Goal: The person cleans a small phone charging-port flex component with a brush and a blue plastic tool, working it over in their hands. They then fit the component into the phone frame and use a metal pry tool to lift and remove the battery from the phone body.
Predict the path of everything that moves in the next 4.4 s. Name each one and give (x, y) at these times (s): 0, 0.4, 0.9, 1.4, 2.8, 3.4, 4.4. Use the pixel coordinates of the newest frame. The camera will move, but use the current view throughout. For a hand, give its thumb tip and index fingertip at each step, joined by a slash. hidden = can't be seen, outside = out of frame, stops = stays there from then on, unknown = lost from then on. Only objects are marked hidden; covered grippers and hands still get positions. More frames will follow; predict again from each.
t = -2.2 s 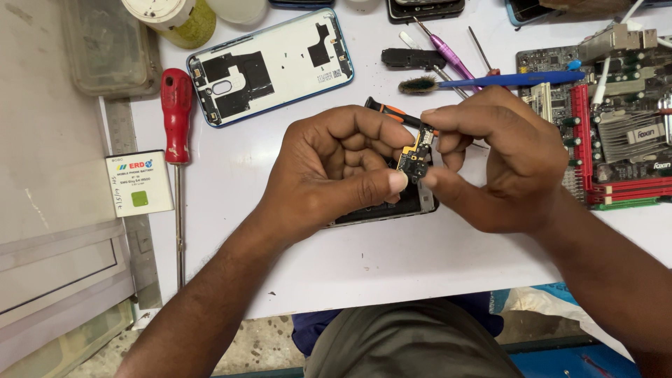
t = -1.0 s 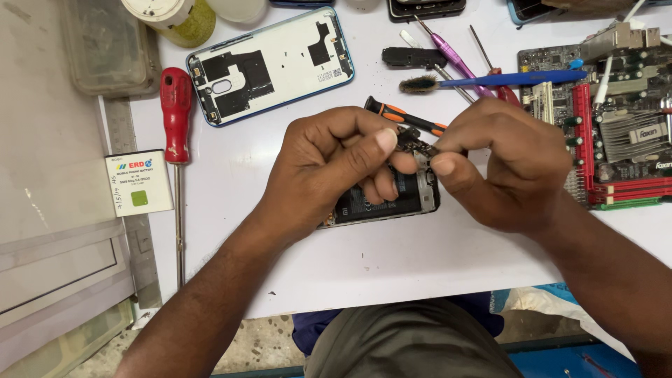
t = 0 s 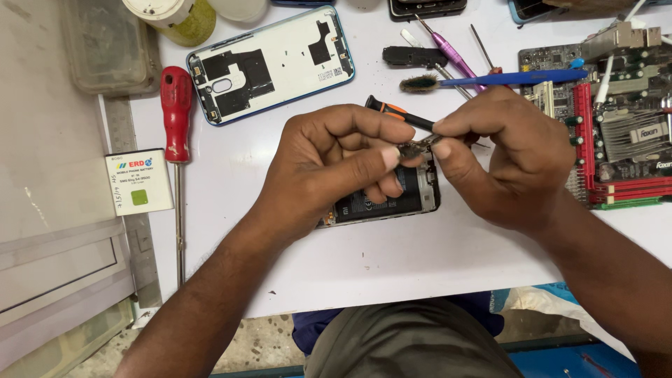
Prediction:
small charging-port circuit board: (417, 149) (412, 139) (419, 127) (474, 61) (427, 170) (437, 155) (437, 170)
left hand: (386, 153)/(404, 134) (396, 160)/(399, 120) (400, 159)/(401, 116) (408, 205)/(415, 118) (390, 226)/(410, 128) (396, 217)/(406, 126) (422, 177)/(422, 169)
right hand: (435, 140)/(449, 126) (417, 163)/(426, 102) (421, 144)/(430, 86) (478, 93)/(493, 50) (439, 189)/(426, 150) (443, 179)/(438, 137) (438, 193)/(436, 140)

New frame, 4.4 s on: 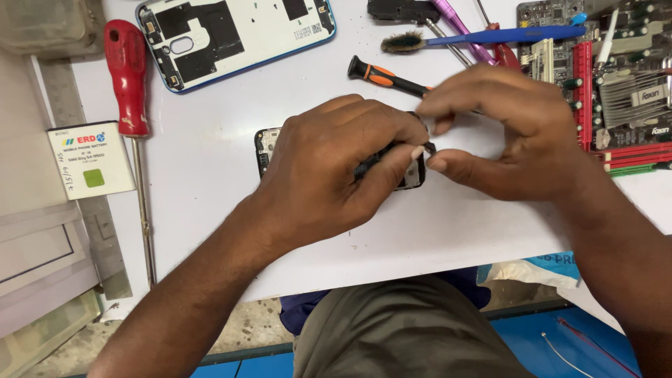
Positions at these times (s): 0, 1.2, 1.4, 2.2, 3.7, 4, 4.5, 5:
small charging-port circuit board: (427, 142) (408, 139) (408, 139) (421, 139) (413, 140) stops
left hand: (411, 149)/(412, 141) (389, 121)/(385, 121) (390, 123)/(384, 123) (379, 117)/(379, 98) (377, 121)/(378, 102) (378, 124)/(379, 103) stops
right hand: (427, 167)/(426, 109) (415, 168)/(415, 105) (414, 168)/(416, 106) (436, 161)/(431, 117) (431, 168)/(423, 119) (429, 164)/(422, 125) stops

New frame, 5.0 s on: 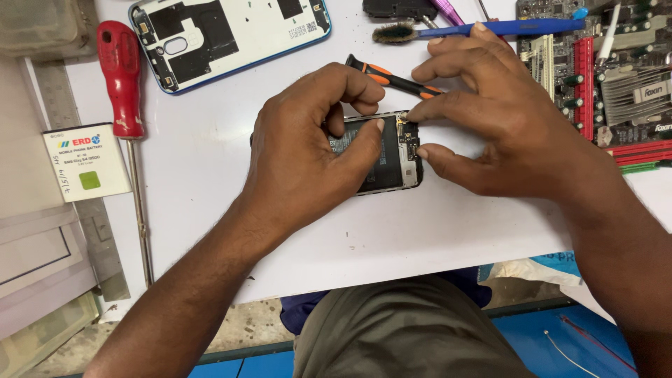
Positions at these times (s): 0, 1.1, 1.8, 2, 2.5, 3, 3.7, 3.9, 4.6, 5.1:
small charging-port circuit board: (410, 140) (411, 142) (412, 139) (414, 140) (412, 139) (414, 138) (424, 107) (423, 116) (420, 122) (416, 124)
left hand: (374, 128)/(372, 100) (373, 131)/(372, 100) (385, 161)/(386, 102) (386, 179)/(395, 99) (392, 193)/(407, 87) (388, 192)/(416, 75) (391, 145)/(398, 88) (394, 139)/(404, 91) (394, 133)/(398, 84) (394, 133)/(396, 88)
right hand: (425, 153)/(417, 124) (423, 153)/(412, 134) (420, 163)/(419, 119) (419, 165)/(422, 124) (420, 165)/(420, 127) (423, 162)/(418, 122) (455, 104)/(445, 93) (450, 103)/(445, 98) (450, 107)/(446, 92) (426, 149)/(438, 91)

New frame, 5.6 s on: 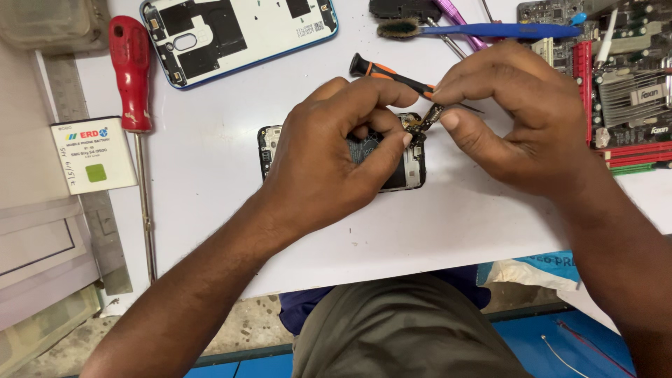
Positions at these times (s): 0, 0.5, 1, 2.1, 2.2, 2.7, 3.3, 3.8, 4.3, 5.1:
small charging-port circuit board: (423, 123) (424, 126) (410, 130) (410, 133) (411, 133) (321, 5) outside outside stops
left hand: (401, 137)/(409, 95) (403, 138)/(407, 95) (394, 125)/(392, 108) (393, 126)/(389, 99) (393, 123)/(390, 94) (304, 12)/outside outside outside (351, 72)/(333, 27) (371, 191)/(365, 115)
right hand: (439, 118)/(443, 95) (445, 124)/(452, 112) (421, 154)/(428, 139) (437, 98)/(439, 86) (437, 95)/(442, 84) (446, 88)/(447, 72) (445, 89)/(448, 77) (448, 91)/(451, 79) (463, 74)/(463, 62) (469, 62)/(484, 57)

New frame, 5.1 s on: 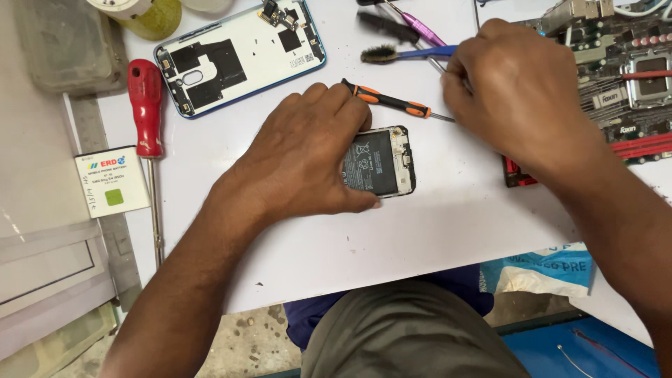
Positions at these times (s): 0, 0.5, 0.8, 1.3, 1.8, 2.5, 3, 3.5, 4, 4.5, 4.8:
open phone frame with battery: (338, 168) (341, 165) (337, 152) (339, 170) (375, 139) (358, 135) (362, 134) (363, 135) (369, 131) (371, 131) (374, 122)
metal pry tool: (432, 60) (511, 54) (521, 80) (442, 89) (528, 65) (468, 82) (493, 95) (527, 85) (563, 69) (537, 96) (518, 93)
blue toothbrush: (446, 50) (452, 28) stops
left hand: (369, 204)/(357, 133) (370, 205)/(358, 127) (369, 188)/(329, 117) (366, 168)/(342, 147) (383, 130)/(381, 106) (360, 128)/(364, 96) (365, 126)/(368, 93) (368, 126)/(372, 91) (374, 136)/(377, 90) (383, 128)/(377, 89) (376, 109)/(371, 76)
right hand: (450, 79)/(464, 74) (541, 71)/(534, 57) (541, 101)/(541, 88) (455, 107)/(459, 113) (511, 64)/(501, 84) (473, 97)/(451, 96) (496, 67)/(477, 71) (476, 72)/(481, 97) (663, 49)/(573, 85) (481, 81)/(484, 112) (454, 96)/(453, 94)

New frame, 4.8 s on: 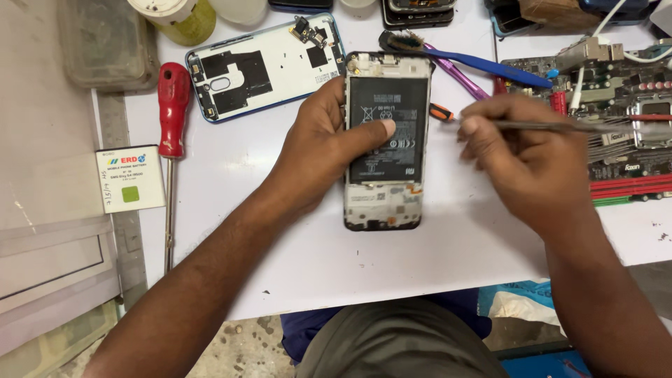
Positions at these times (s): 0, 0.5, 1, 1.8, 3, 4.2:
open phone frame with battery: (386, 141) (388, 135) (387, 137) (395, 154) (383, 176) (376, 194)
metal pry tool: (528, 125) (555, 142) (548, 169) (566, 134) (547, 105) (499, 93)
left hand: (389, 128)/(386, 96) (383, 128)/(383, 94) (389, 136)/(384, 99) (398, 159)/(398, 107) (420, 187)/(406, 124) (418, 207)/(404, 148)
right hand: (466, 122)/(465, 120) (499, 115)/(500, 118) (475, 130)/(484, 121) (502, 124)/(498, 111) (480, 122)/(472, 122) (465, 118)/(455, 133)

